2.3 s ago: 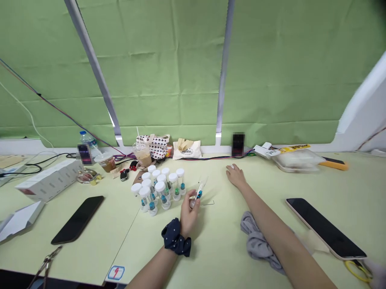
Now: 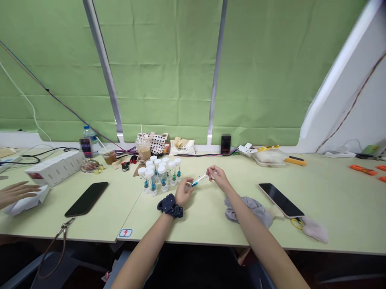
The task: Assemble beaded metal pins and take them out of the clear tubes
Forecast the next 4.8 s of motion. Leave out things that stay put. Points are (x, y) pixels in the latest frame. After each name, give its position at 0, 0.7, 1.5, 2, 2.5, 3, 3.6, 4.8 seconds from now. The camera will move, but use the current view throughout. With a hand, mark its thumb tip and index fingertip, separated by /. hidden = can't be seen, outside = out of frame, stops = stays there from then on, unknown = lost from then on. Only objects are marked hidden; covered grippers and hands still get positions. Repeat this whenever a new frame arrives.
clear tube with white base: (198, 180) (202, 177) (199, 184) (199, 186) (200, 187) (199, 184) (182, 178) (169, 181)
white tube cap: (213, 174) (211, 173) hidden hidden hidden (209, 177) (186, 175) (170, 172)
blue beaded metal pin: (195, 184) (198, 183) (198, 185) (198, 187) (198, 187) (198, 186) hidden (168, 186)
left hand: (193, 189)/(194, 180) (198, 187)/(196, 180) (197, 187)/(197, 183) (199, 189)/(198, 185) (199, 189)/(197, 185) (199, 188)/(197, 185) (193, 184)/(180, 168) (153, 191)/(144, 170)
right hand: (209, 170)/(209, 171) (212, 168)/(210, 172) (207, 172)/(207, 174) (205, 175)/(207, 181) (204, 177)/(206, 181) (202, 177)/(205, 180) (179, 180)/(184, 176) (166, 191)/(169, 185)

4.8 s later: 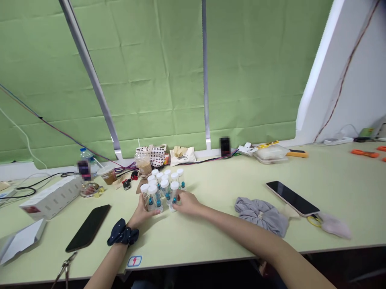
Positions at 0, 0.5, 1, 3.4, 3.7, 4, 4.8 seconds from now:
bunch of capped clear tubes: (161, 189) (164, 188) hidden (204, 161) stops
white tube cap: hidden hidden hidden (208, 172) (200, 172) (203, 178) (199, 178)
right hand: (173, 206)/(176, 200) (174, 205)/(187, 174) unknown

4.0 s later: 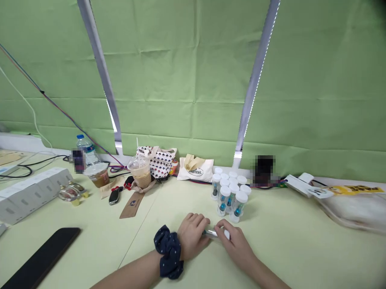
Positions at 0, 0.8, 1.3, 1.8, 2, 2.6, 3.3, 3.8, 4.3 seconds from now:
clear tube with white base: (213, 234) (213, 238) (210, 232) (204, 220) (200, 218) (199, 220) (198, 218) (180, 203) (180, 201)
white tube cap: (226, 235) (220, 236) (222, 233) (223, 233) (223, 233) (223, 233) (219, 232) (222, 237) (221, 241)
blue beaded metal pin: hidden hidden hidden (193, 215) (193, 215) (198, 218) (197, 217) (206, 219) (205, 223)
left hand: (207, 238)/(211, 229) (215, 249)/(212, 230) (207, 231)/(211, 221) (195, 222)/(203, 211) (193, 218)/(196, 207) (192, 218)/(197, 210) (192, 208)/(193, 204) (179, 198)/(174, 190) (180, 205)/(181, 201)
right hand: (215, 228)/(216, 234) (213, 233)/(219, 235) (219, 240)/(221, 230) (220, 235)/(219, 224) (221, 235)/(217, 225) (221, 233)/(216, 228) (219, 233)/(218, 227) (218, 235)/(213, 228) (222, 229)/(214, 221)

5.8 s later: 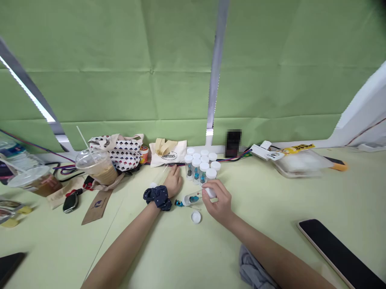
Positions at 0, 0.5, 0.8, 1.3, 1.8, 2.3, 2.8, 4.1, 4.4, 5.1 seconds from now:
clear tube with white base: (198, 197) (203, 197) (195, 201) (165, 212) (159, 207) (161, 211) (160, 211) (128, 186) (140, 187) (141, 193)
clear tube with white base: hidden hidden hidden hidden hidden hidden hidden (209, 187) (203, 195) (174, 211)
white tube cap: (210, 193) (212, 190) (208, 194) (194, 206) (191, 206) (178, 238) stops
white tube cap: hidden hidden hidden hidden hidden hidden hidden (211, 181) (209, 194) (193, 203)
blue beaded metal pin: (195, 198) (195, 197) (189, 200) (171, 209) (157, 206) (163, 209) (168, 209) (176, 213) stops
left hand: (181, 176)/(181, 168) (180, 189)/(182, 181) (177, 214)/(178, 197) (164, 206)/(165, 206) (151, 198)/(152, 210) (156, 199)/(159, 209) (159, 201)/(162, 206) (128, 192)/(123, 192) (143, 193)/(141, 188) (167, 213)/(170, 209)
right hand: (206, 192)/(203, 189) (206, 189)/(206, 187) (202, 191)/(203, 191) (190, 195)/(190, 202) (187, 209)/(183, 201) (184, 213)/(176, 211) (182, 216)/(178, 212) (207, 184)/(207, 173) (204, 191)/(204, 190) (187, 201)/(193, 206)

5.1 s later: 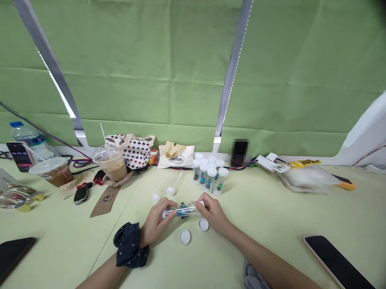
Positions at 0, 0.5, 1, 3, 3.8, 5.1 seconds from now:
clear tube with white base: (183, 210) (177, 203) (173, 210) (147, 187) stops
clear tube with white base: hidden hidden hidden (216, 192) (185, 210) (175, 207)
white tube cap: (201, 205) (206, 199) hidden hidden hidden hidden
white tube cap: hidden hidden hidden (222, 180) (204, 203) hidden
blue beaded metal pin: (182, 213) (172, 206) (175, 211) (188, 218) stops
left hand: (176, 212)/(178, 209) (170, 200)/(170, 211) (172, 202)/(170, 205) (150, 192)/(146, 186) (177, 217)/(176, 205) (168, 201)/(170, 208)
right hand: (195, 202)/(200, 207) (199, 203)/(202, 198) (193, 213)/(192, 203) (218, 185)/(220, 181) (197, 199)/(204, 201) (193, 212)/(191, 211)

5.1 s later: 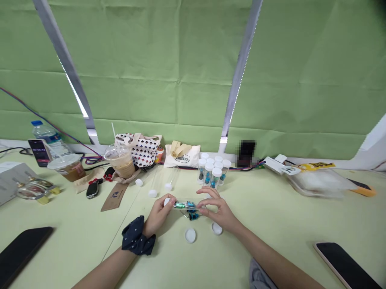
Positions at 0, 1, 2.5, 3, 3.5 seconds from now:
clear tube with white base: (182, 205) (169, 205) hidden hidden hidden
clear tube with white base: hidden hidden (193, 198) (190, 209) (182, 201)
green beaded metal pin: (181, 206) (193, 214) stops
blue beaded metal pin: hidden hidden (189, 196) (190, 210) (180, 203)
left hand: (175, 199)/(176, 205) (161, 196)/(164, 198) (176, 205)/(171, 185) (185, 212)/(185, 214) (178, 201)/(176, 207)
right hand: (199, 210)/(197, 210) (201, 220)/(201, 221) (208, 195)/(207, 193) (204, 200)/(208, 206) (208, 196)/(207, 195)

